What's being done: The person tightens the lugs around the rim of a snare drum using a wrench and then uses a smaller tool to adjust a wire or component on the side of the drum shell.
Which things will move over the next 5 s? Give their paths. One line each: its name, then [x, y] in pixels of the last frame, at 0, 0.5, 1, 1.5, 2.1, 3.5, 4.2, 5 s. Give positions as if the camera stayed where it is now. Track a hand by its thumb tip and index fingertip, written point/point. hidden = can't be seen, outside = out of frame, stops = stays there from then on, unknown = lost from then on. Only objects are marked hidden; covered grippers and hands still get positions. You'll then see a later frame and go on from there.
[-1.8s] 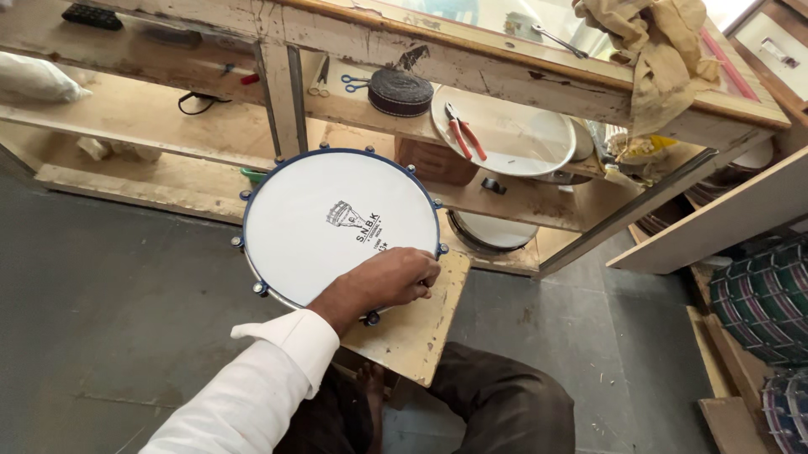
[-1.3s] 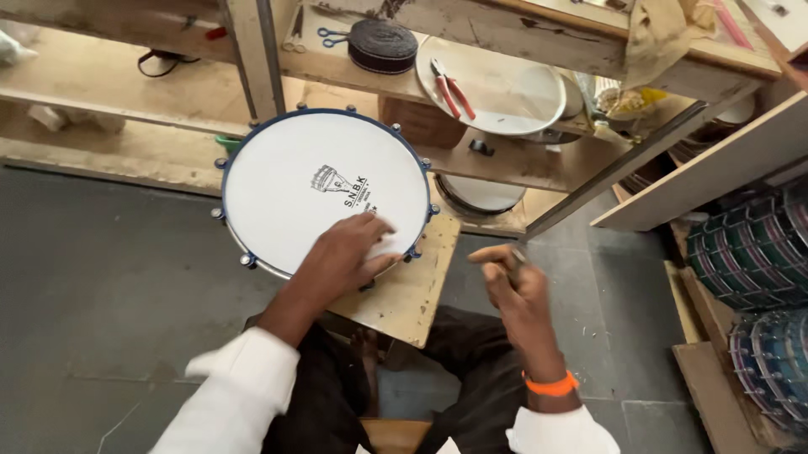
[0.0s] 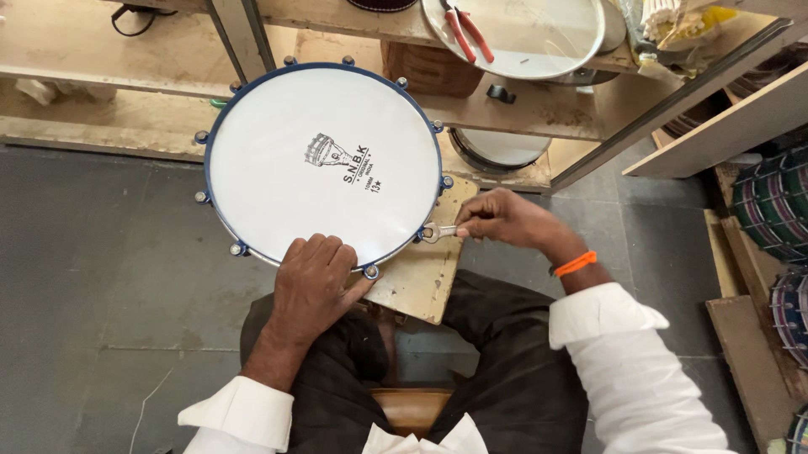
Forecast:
silver open-ended wrench: [470, 230] [421, 279] [476, 250] [466, 236] [438, 283] [462, 277] [470, 237] [490, 237]
right hand: [460, 232]/[460, 236] [419, 271]/[406, 285] [474, 246]/[468, 254] [456, 237]/[456, 244] [440, 264]/[435, 279] [456, 249]/[449, 261] [456, 237]/[457, 246] [487, 235]/[473, 227]

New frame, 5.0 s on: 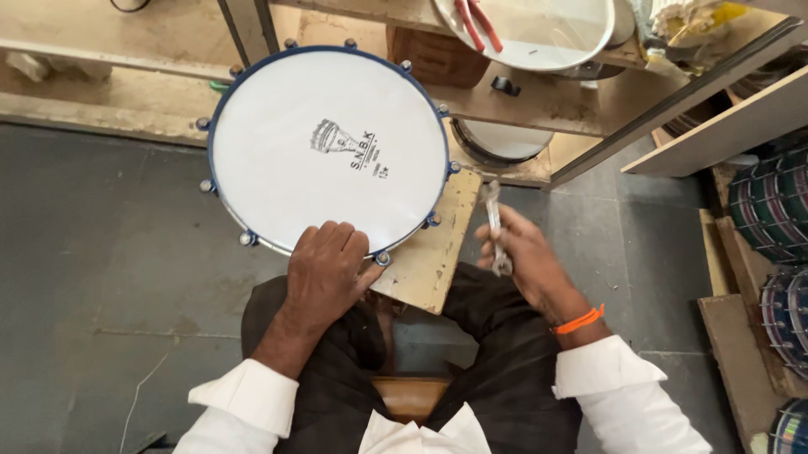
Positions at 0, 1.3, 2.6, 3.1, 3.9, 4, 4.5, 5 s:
silver open-ended wrench: [496, 228] [475, 212] [482, 224] [482, 212] [474, 196] [473, 194] [469, 191] [424, 254]
right hand: [494, 226]/[480, 217] [464, 214]/[468, 222] [488, 227]/[477, 224] [483, 214]/[477, 212] [476, 196]/[471, 195] [474, 194]/[470, 194] [472, 197]/[471, 192] [419, 250]/[415, 253]

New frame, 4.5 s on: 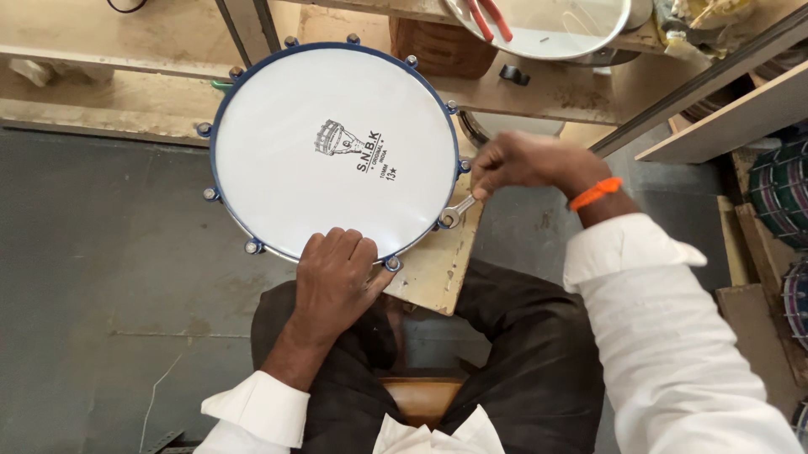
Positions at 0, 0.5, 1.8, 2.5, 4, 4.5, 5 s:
white snare drum with blue rim: [335, 153] [327, 155] [340, 154] [335, 162] [331, 159] [326, 167] [320, 157]
silver open-ended wrench: [478, 194] [432, 259] [489, 226] [503, 249] [439, 242] [444, 231] [457, 219]
left hand: [393, 268]/[368, 262] [391, 269]/[368, 264] [395, 266]/[372, 259] [391, 272]/[371, 261] [406, 263]/[388, 247] [402, 255]/[415, 236] [398, 235]/[416, 220]
right hand: [481, 200]/[480, 194] [427, 256]/[423, 258] [478, 229]/[481, 236] [503, 232]/[487, 241] [446, 220]/[434, 230] [446, 211]/[434, 218] [457, 213]/[443, 209]

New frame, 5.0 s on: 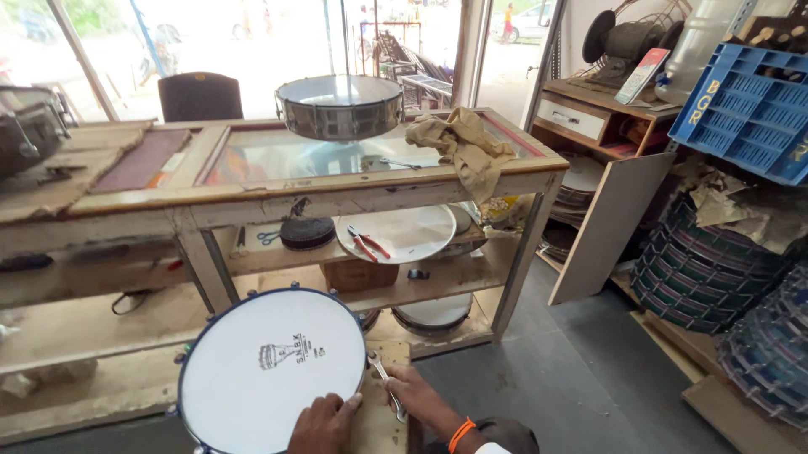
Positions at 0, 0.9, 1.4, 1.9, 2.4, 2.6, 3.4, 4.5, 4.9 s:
silver open-ended wrench: [388, 385] [386, 387] [413, 368] [400, 355] [378, 387] [405, 358] [400, 357] [402, 372] [374, 378]
left hand: [346, 417]/[357, 398] [359, 401]/[351, 398] [337, 427]/[323, 414] [334, 426]/[321, 418] [331, 423]/[319, 418] [331, 422]/[317, 419] [332, 424]/[318, 421] [333, 427]/[320, 413] [333, 420]/[323, 412]
right hand: [384, 379]/[375, 381] [384, 387]/[376, 384] [411, 364]/[407, 367] [399, 353]/[400, 359] [374, 384]/[375, 397] [401, 355]/[399, 368] [397, 351]/[403, 365] [393, 369]/[401, 373] [362, 386]/[368, 376]

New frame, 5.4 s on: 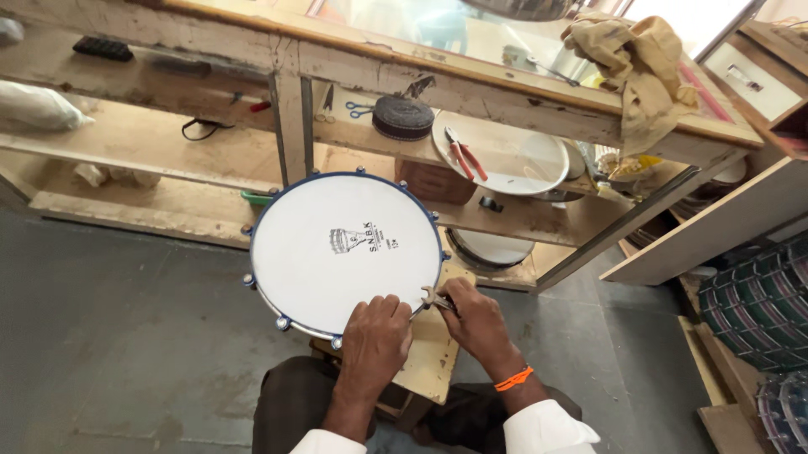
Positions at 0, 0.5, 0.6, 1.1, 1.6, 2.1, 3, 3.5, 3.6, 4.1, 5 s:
silver open-ended wrench: [446, 304] [445, 299] [441, 294] [483, 313] [472, 317] [466, 315] [473, 328] [465, 318] [460, 322] [471, 338] [445, 346]
left hand: [406, 324]/[404, 319] [409, 321]/[414, 305] [408, 321]/[413, 305] [407, 325]/[412, 314] [407, 323]/[408, 313] [402, 333]/[398, 326] stops
right hand: [441, 305]/[443, 292] [436, 299]/[442, 294] [433, 298]/[441, 294] [477, 314]/[468, 302] [481, 330]/[470, 309] [481, 311]/[476, 310] [471, 327]/[458, 326] [462, 314]/[459, 323] [460, 319]/[452, 323] [467, 332]/[456, 340] [446, 331]/[436, 336]

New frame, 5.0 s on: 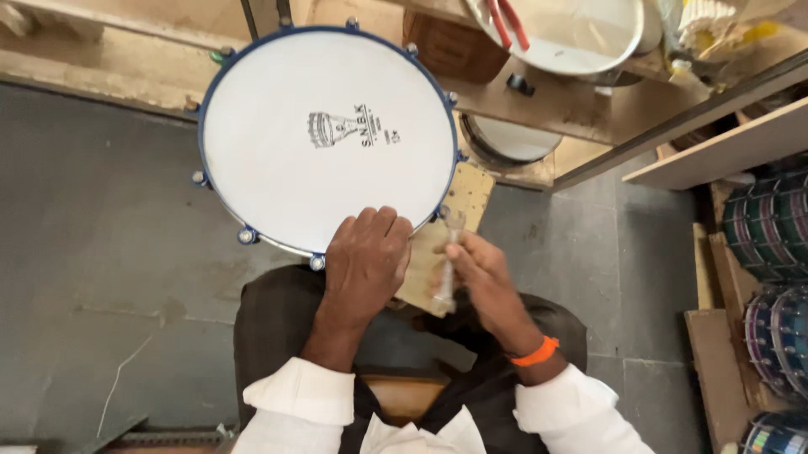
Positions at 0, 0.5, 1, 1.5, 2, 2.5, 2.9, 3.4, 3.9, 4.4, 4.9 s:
silver open-ended wrench: [449, 261] [470, 240] [439, 251] [472, 254] [472, 238] [482, 256] [470, 240] [443, 252] [481, 226] [451, 213] [464, 212]
left hand: [402, 239]/[402, 237] [399, 237]/[400, 235] [401, 239]/[401, 237] [402, 238]/[401, 237] [402, 236]/[402, 234] [403, 236]/[400, 236] [403, 237]/[402, 235] [405, 236]/[406, 237] [376, 239]/[374, 223] [399, 231]/[404, 224] [394, 233]/[402, 223]
right hand: [453, 245]/[439, 248] [467, 231]/[462, 245] [433, 243]/[429, 256] [465, 237]/[452, 248] [457, 225]/[458, 241] [476, 235]/[461, 248] [460, 227]/[455, 245] [447, 225]/[433, 238] [467, 224]/[470, 230] [430, 222]/[439, 203] [436, 212]/[466, 219]

